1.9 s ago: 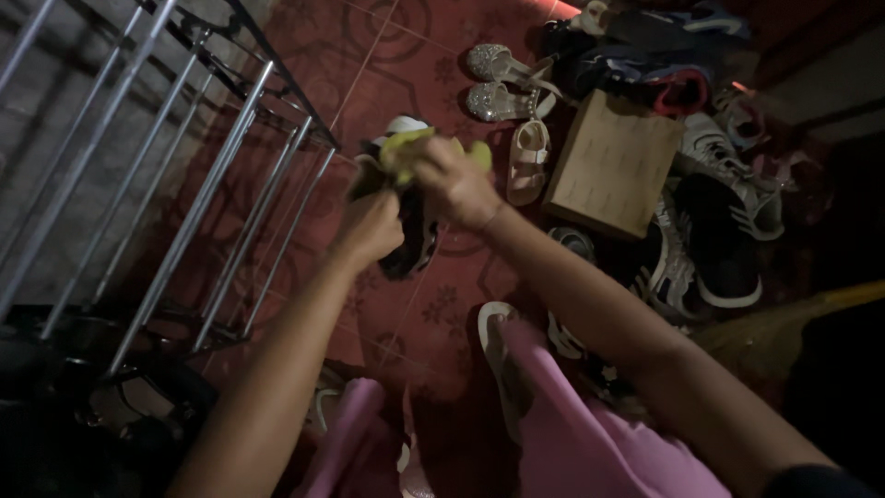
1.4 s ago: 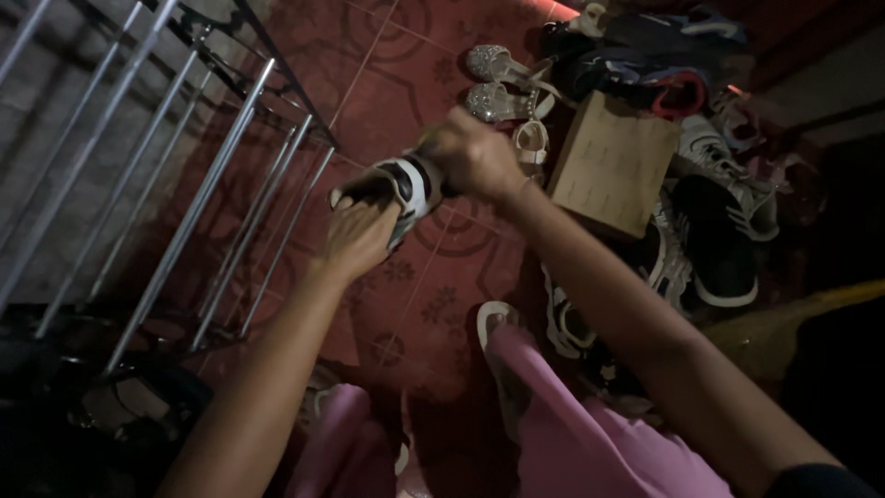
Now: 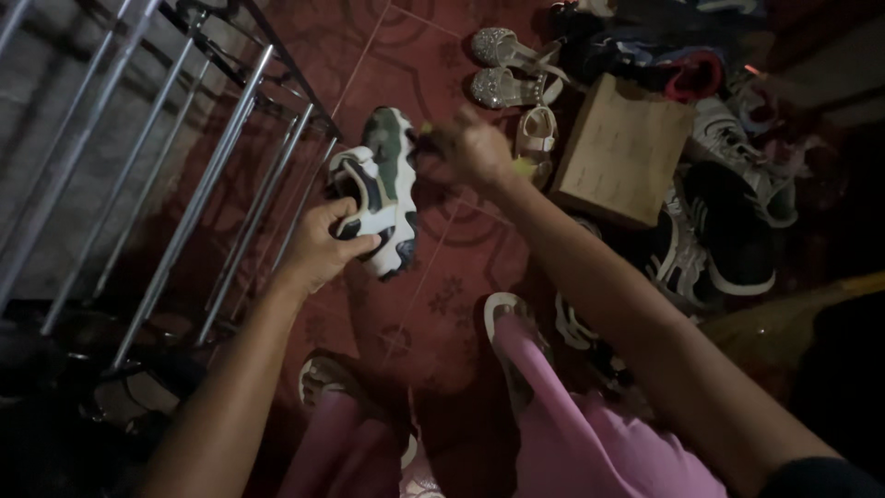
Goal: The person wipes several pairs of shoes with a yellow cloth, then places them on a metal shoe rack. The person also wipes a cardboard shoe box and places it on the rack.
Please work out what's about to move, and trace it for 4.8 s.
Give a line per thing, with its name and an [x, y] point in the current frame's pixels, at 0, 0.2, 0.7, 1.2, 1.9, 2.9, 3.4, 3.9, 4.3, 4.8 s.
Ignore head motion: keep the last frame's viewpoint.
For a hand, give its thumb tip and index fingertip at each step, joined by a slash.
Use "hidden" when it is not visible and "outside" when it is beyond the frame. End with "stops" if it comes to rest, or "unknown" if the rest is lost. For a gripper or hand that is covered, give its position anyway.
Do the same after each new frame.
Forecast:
white, green and black strap sneaker: [380, 191] [388, 194] [357, 259] [141, 275] outside outside stops
yellow and grey cloth: [514, 166] [394, 139] [477, 221] [355, 232] [202, 124] [320, 118] [281, 126] [277, 129] [359, 121] [649, 256]
metal shoe rack: [173, 169] [173, 169] [173, 169] [173, 169] [173, 169] [90, 100] [8, 122] outside outside outside
left hand: [375, 239]/[374, 223] [384, 239]/[380, 222] [384, 298]/[361, 298] [206, 384]/[161, 401] outside [178, 318]/[125, 310] [178, 305]/[154, 298] [158, 303]/[156, 303] [212, 298]/[170, 282] [412, 194]/[419, 131]
right hand: [427, 153]/[427, 126] [410, 157]/[397, 136] [448, 177]/[445, 172] [291, 168]/[303, 155] outside/[11, 34] [258, 49]/outside [229, 50]/[214, 17] [217, 60]/[209, 29] [307, 72]/[302, 52] [672, 193]/[680, 176]

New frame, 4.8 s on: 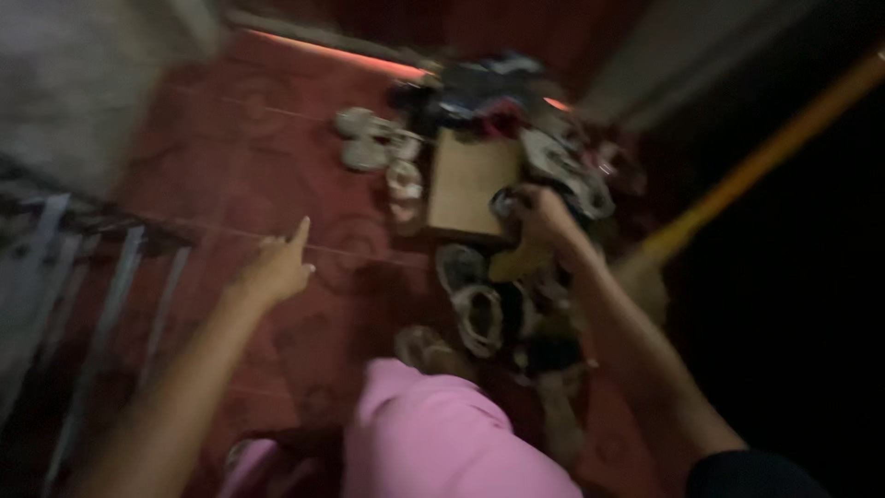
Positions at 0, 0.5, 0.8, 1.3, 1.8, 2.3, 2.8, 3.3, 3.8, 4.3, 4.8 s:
white, green and black strap sneaker: [470, 297] [470, 297] [479, 294] [378, 264] [294, 183] [245, 152] [232, 128] [200, 167] [196, 171] [214, 171] [210, 164]
yellow and grey cloth: [517, 252] [556, 361] [499, 364] [367, 370] [310, 340] [288, 337] [254, 64] [289, 124] [303, 144] [333, 200] [243, 118]
left hand: [312, 265]/[302, 213] [451, 267]/[456, 221] [423, 269]/[410, 247] [319, 233]/[343, 250] [277, 191]/[281, 194] [177, 180]/[200, 183] [122, 173]/[185, 156] [200, 167]/[228, 180] [250, 177]/[263, 214] [266, 191]/[265, 213] [266, 192]/[263, 204]
right hand: [509, 200]/[512, 187] [515, 346]/[503, 321] [490, 342]/[483, 327] [353, 297]/[354, 274] [255, 298]/[258, 277] [303, 328]/[275, 294] [247, 66]/[248, 45] [266, 54]/[238, 32] [268, 83]/[239, 63] [283, 101]/[266, 85] [272, 127]/[225, 107]

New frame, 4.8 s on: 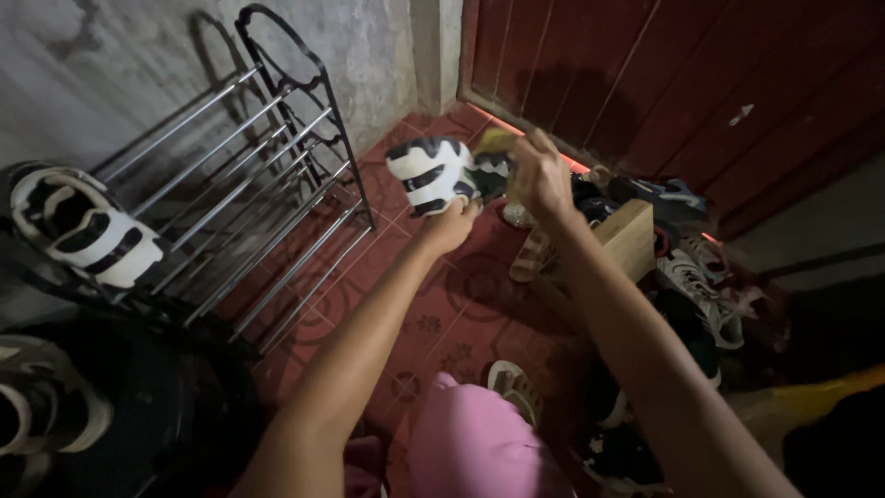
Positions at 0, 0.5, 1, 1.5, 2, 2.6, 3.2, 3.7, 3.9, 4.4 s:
white, green and black strap sneaker: [442, 174] [428, 167] [423, 171] [472, 165] [478, 152] [469, 148] [425, 130] [406, 125] [398, 121] [407, 102]
yellow and grey cloth: [501, 149] [459, 147] [491, 133] [547, 138] [475, 241] [513, 121] [470, 161] [464, 175] [441, 242] [449, 227]
left hand: [474, 203]/[466, 212] [468, 197]/[461, 204] [459, 170]/[450, 200] [453, 158]/[465, 173] [442, 154]/[452, 151] [442, 153]/[445, 149] [396, 154]/[405, 149] [382, 148]/[387, 148] [372, 140]/[375, 145] [377, 122]/[384, 116]
right hand: [514, 160]/[495, 140] [478, 179]/[459, 157] [503, 160]/[498, 148] [561, 126]/[566, 104] [489, 218]/[490, 195] [497, 143]/[505, 113] [465, 176]/[462, 146] [459, 201]/[458, 170] [434, 281]/[430, 235] [451, 236]/[454, 213]

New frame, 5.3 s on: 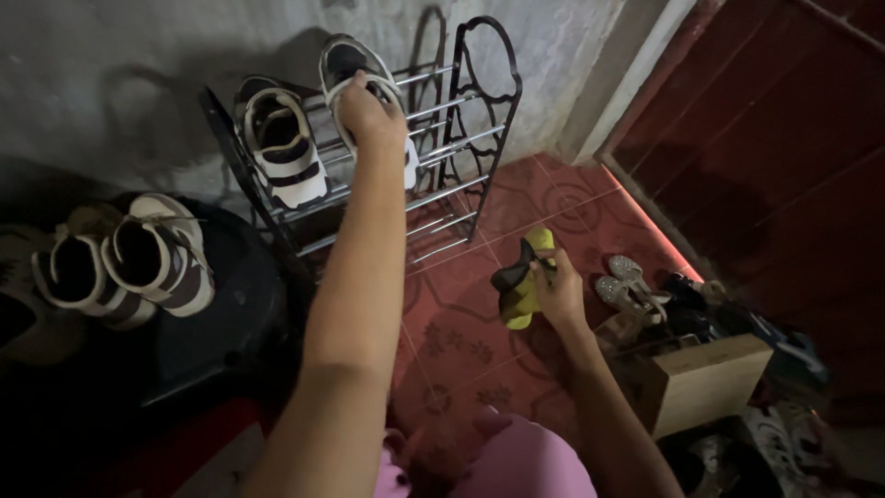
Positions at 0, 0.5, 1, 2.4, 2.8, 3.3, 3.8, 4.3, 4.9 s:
white, green and black strap sneaker: [368, 108] [313, 122] [340, 134] hidden hidden hidden hidden hidden hidden
yellow and grey cloth: [523, 279] [537, 285] [547, 300] outside outside outside [766, 493] [776, 448] [871, 397]
tan wood-look box: [702, 385] [702, 385] [702, 385] [702, 385] [702, 385] [702, 385] [702, 385] [719, 365] [685, 367]
black sneaker with white stripes: hidden hidden hidden [758, 496] [652, 474] [590, 367] [560, 365] stops
blue sneaker with red collar: hidden hidden hidden hidden hidden hidden hidden [753, 338] [859, 265]
left hand: [355, 74]/[359, 72] [324, 54]/[323, 68] [324, 57]/[322, 79] [641, 406]/[659, 385] [626, 390]/[643, 369] [617, 378]/[635, 359] [652, 371]/[674, 345] [686, 348]/[693, 318] [722, 277]/[718, 285]
right hand: [532, 265]/[541, 256] [550, 269]/[557, 261] [564, 286]/[572, 276] outside outside [608, 400]/[623, 378] [813, 447]/[816, 439] [799, 401]/[797, 397] [829, 312]/[847, 299]

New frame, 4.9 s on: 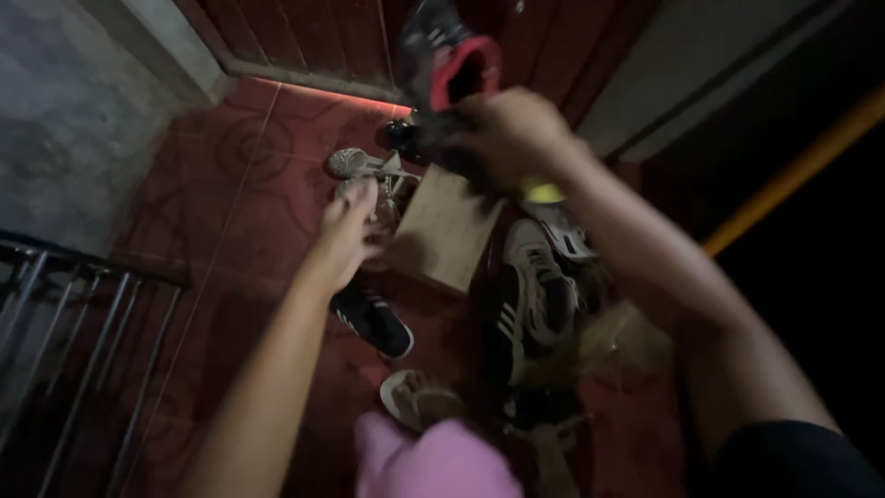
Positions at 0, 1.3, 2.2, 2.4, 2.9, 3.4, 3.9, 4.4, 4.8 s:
yellow and grey cloth: [536, 188] [550, 189] [356, 316] [352, 325] [350, 276] outside outside outside [35, 280]
blue sneaker with red collar: [449, 69] [313, 307] [310, 337] [313, 334] [212, 327] [2, 354] [29, 373] [42, 357] [59, 335]
blue sneaker with red collar: hidden [519, 146] [324, 255] [320, 261] [312, 262] stops
left hand: [368, 191]/[382, 189] [304, 342]/[301, 334] [269, 366]/[277, 356] [278, 363]/[285, 351] [184, 347]/[194, 333] outside/[21, 336] outside/[20, 387] outside/[80, 362] [37, 360]/[113, 369]
right hand: [458, 145]/[463, 116] [527, 161]/[533, 127] [319, 261]/[323, 250] [318, 289]/[320, 256] [355, 288]/[347, 274] outside outside outside/[48, 306] [47, 276]/[83, 256]

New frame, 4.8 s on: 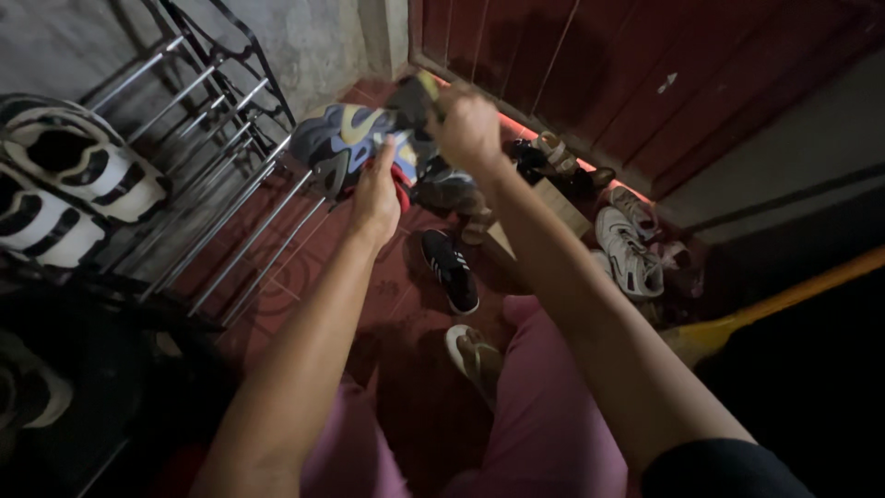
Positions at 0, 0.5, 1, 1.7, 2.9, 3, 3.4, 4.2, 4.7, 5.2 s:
yellow and grey cloth: [418, 100] [365, 87] [369, 93] [456, 90] [477, 96] [517, 91] [426, 89] [413, 128] [408, 136] [418, 181]
blue sneaker with red collar: [357, 145] [354, 140] [335, 141] [361, 148] [388, 163] [407, 151] [398, 155] [374, 165] [375, 142] [352, 138]
left hand: [383, 141]/[399, 166] [397, 166]/[405, 173] [377, 151]/[390, 165] [355, 148]/[362, 143] [391, 165]/[389, 158] [377, 163]/[384, 155] [394, 164]/[397, 157] [340, 175]/[356, 166] [335, 155]/[341, 142] [308, 157]/[322, 138]
right hand: [426, 100]/[438, 99] [397, 114]/[390, 93] [391, 120]/[393, 103] [464, 96]/[470, 101] [491, 85]/[492, 87] [530, 82]/[521, 80] [428, 114]/[435, 90] [402, 149]/[409, 155] [400, 131]/[406, 109] [432, 172]/[419, 158]

